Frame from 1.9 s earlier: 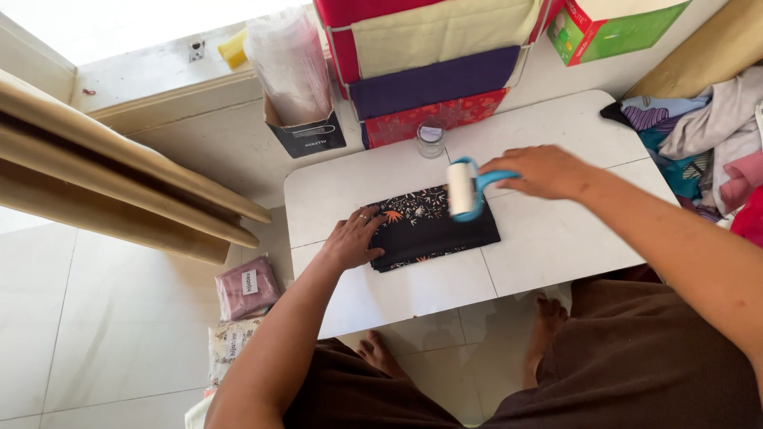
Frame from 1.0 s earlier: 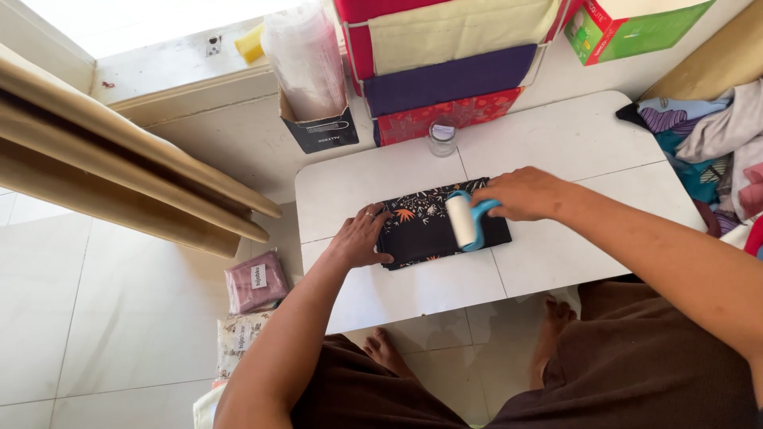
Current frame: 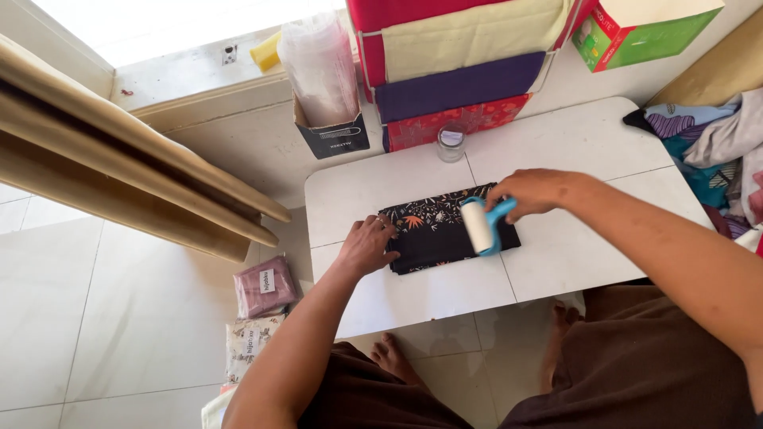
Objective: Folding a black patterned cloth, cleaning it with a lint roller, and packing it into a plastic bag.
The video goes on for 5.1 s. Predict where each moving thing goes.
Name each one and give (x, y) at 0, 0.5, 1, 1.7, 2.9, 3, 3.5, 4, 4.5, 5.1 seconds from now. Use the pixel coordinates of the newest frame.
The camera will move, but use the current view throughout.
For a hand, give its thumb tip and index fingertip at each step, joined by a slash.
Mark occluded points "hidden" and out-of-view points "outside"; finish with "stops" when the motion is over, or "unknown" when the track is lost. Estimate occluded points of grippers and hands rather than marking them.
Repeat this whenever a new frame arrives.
blue lint roller: (488, 223) (430, 218) (499, 207) (428, 215) (503, 203) (468, 213) (498, 225) (544, 131) (668, 7) (675, 33)
left hand: (397, 255)/(392, 239) (394, 262)/(387, 224) (394, 262)/(388, 223) (382, 248)/(381, 220) (392, 251)/(382, 229) (393, 253)/(384, 224) (391, 260)/(396, 231) (397, 252)/(396, 230) (396, 250)/(400, 232) (427, 226)/(425, 199)
right hand: (511, 220)/(491, 211) (447, 217)/(431, 205) (517, 202)/(501, 194) (436, 211)/(427, 205) (510, 203)/(506, 194) (475, 212)/(468, 201) (508, 226)/(497, 214) (573, 138)/(569, 113) (680, 20)/outside (496, 189)/(518, 188)

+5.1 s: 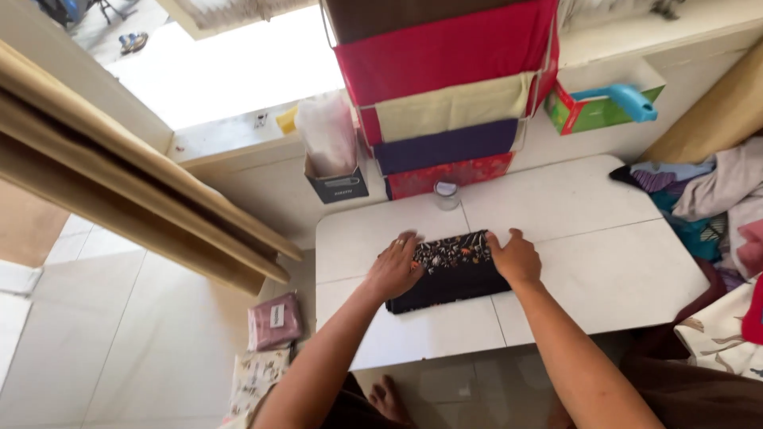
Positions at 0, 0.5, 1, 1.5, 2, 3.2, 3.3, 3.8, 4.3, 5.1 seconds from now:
black floral patterned cloth: (453, 271) (456, 272) (459, 282) (451, 281) (459, 287) stops
clear plastic bag: hidden hidden hidden hidden hidden (319, 136) (319, 137) (309, 133) (287, 229) (397, 255)
left hand: (421, 263)/(420, 238) (473, 244)/(445, 225) (428, 251)/(437, 255) (436, 277)/(431, 253) (460, 294)/(441, 261) (303, 144)/(302, 143) (298, 140)/(301, 139) (270, 127)/(272, 123) (275, 193)/(285, 196) (314, 224)/(355, 217)
right hand: (490, 232)/(513, 232) (493, 245)/(502, 240) (441, 261)/(442, 255) (448, 270)/(442, 248) (448, 275)/(443, 249) (459, 278)/(450, 254) (460, 277)/(451, 253) (460, 277)/(449, 250) (434, 241)/(429, 173) (443, 242)/(440, 236)

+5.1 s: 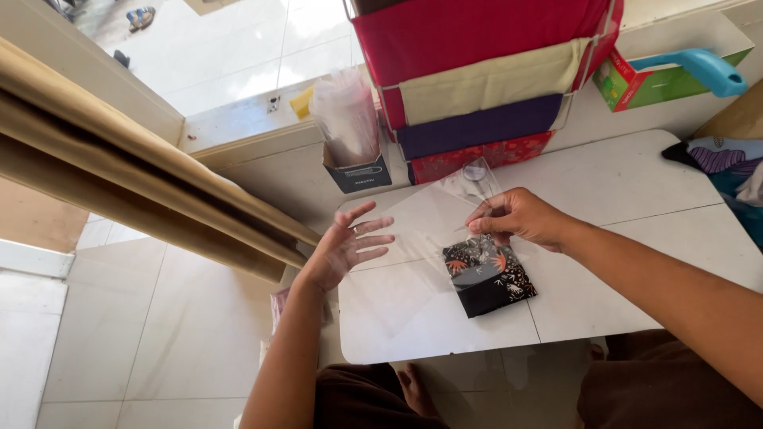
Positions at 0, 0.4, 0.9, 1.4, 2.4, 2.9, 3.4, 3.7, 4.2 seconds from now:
black floral patterned cloth: (489, 276) (489, 276) (488, 274) (514, 251) (490, 233) (479, 221) (490, 241) (492, 258) (489, 232)
clear plastic bag: (423, 244) (433, 214) (395, 240) (396, 264) (436, 290) stops
left hand: (335, 215)/(377, 204) (376, 240)/(381, 228) (333, 233)/(336, 227) (430, 289)/(435, 280) (480, 231)/(474, 221) (455, 224)/(451, 208) (461, 241)/(461, 226) (474, 252)/(476, 235) (447, 211)/(438, 212)
right hand: (473, 230)/(469, 223) (485, 215)/(481, 206) (491, 273)/(518, 245) (519, 242)/(524, 225) (549, 180)/(495, 207) (493, 219)/(490, 201) (519, 230)/(512, 215) (507, 289)/(478, 222) (487, 257)/(478, 212)

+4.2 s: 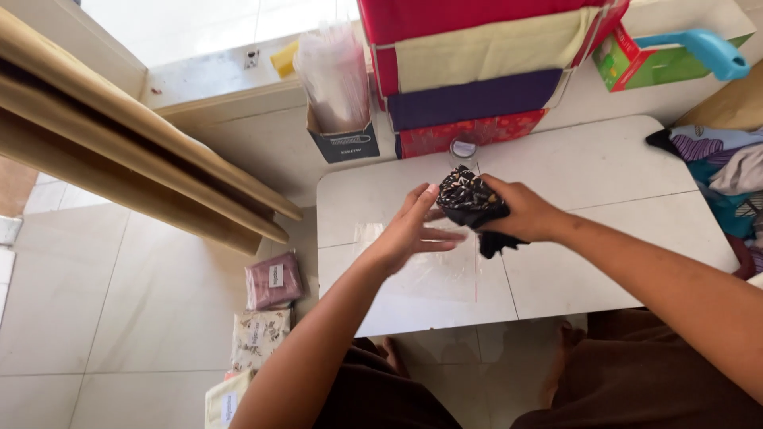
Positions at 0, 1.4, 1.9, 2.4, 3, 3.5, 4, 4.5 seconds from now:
black floral patterned cloth: (477, 209) (498, 260) (498, 270) (491, 249) (477, 228) (467, 240) (468, 251) (471, 248)
clear plastic bag: (420, 265) (421, 264) (429, 263) (438, 251) (416, 219) (421, 233) (426, 243) (422, 234)
left hand: (438, 185)/(425, 186) (450, 260)/(451, 258) (462, 254)/(466, 253) (470, 260)/(461, 250) (410, 255)/(384, 264) (460, 240)/(427, 226) (423, 255)/(459, 226) (402, 244)/(459, 220)
right hand: (473, 235)/(466, 188) (511, 271)/(492, 249) (521, 272)/(491, 256) (509, 255)/(485, 231) (493, 239)/(481, 211) (484, 251)/(470, 219) (469, 271)/(462, 224) (460, 300)/(449, 255)

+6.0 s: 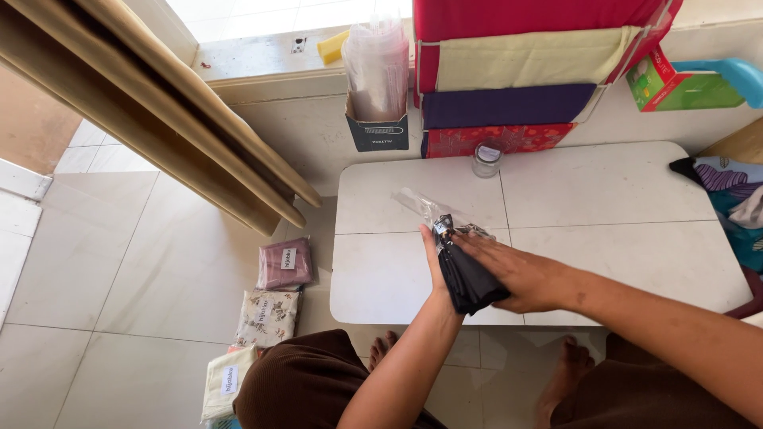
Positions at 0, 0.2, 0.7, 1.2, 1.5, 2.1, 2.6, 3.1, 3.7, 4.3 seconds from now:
black floral patterned cloth: (467, 268) (472, 264) (482, 253) (460, 253) (462, 245) (463, 240) (466, 229) (461, 243) (467, 228) (523, 221)
clear plastic bag: (439, 223) (437, 222) (439, 215) (437, 227) (442, 227) (441, 220) (443, 217) (451, 235) (457, 222) (516, 228)
left hand: (428, 227)/(478, 222) (427, 223)/(471, 235) (446, 219)/(484, 230) (416, 233)/(473, 221) (423, 229)/(478, 220) (433, 224)/(476, 215) (445, 224)/(474, 215) (428, 233)/(470, 235) (449, 226)/(488, 225) (474, 230)/(468, 248)
right hand: (491, 305)/(456, 240) (502, 288)/(464, 243) (520, 270)/(472, 230) (493, 271)/(470, 248) (493, 261)/(473, 239) (487, 269)/(465, 241) (484, 262)/(472, 231) (479, 269)/(462, 243) (486, 261)/(470, 234) (549, 234)/(517, 209)

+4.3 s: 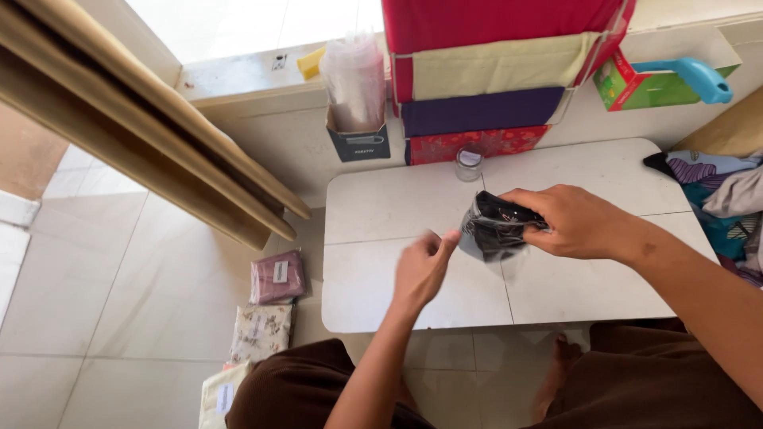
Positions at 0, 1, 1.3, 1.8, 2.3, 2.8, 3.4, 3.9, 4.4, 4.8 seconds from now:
black floral patterned cloth: (502, 222) (448, 194) (449, 194) (447, 200) (449, 203) (452, 199) (464, 198) (462, 191) (459, 208) (466, 191)
clear plastic bag: (496, 229) (448, 206) (445, 206) (445, 210) (449, 208) (450, 206) (464, 205) (462, 197) (462, 192) (471, 156)
left hand: (456, 232)/(453, 251) (434, 179)/(434, 181) (445, 186)/(438, 181) (440, 195)/(432, 185) (442, 210)/(432, 194) (446, 212)/(432, 192) (450, 221)/(431, 167) (441, 197)/(427, 163) (428, 183)/(437, 172) (439, 229)/(439, 188)
right hand: (527, 233)/(496, 211) (497, 187)/(513, 165) (477, 192)/(487, 184) (488, 200)/(490, 188) (496, 215)/(502, 201) (498, 198)/(502, 187) (482, 205)/(478, 169) (490, 208)/(484, 158) (493, 224)/(484, 153) (483, 203)/(477, 183)

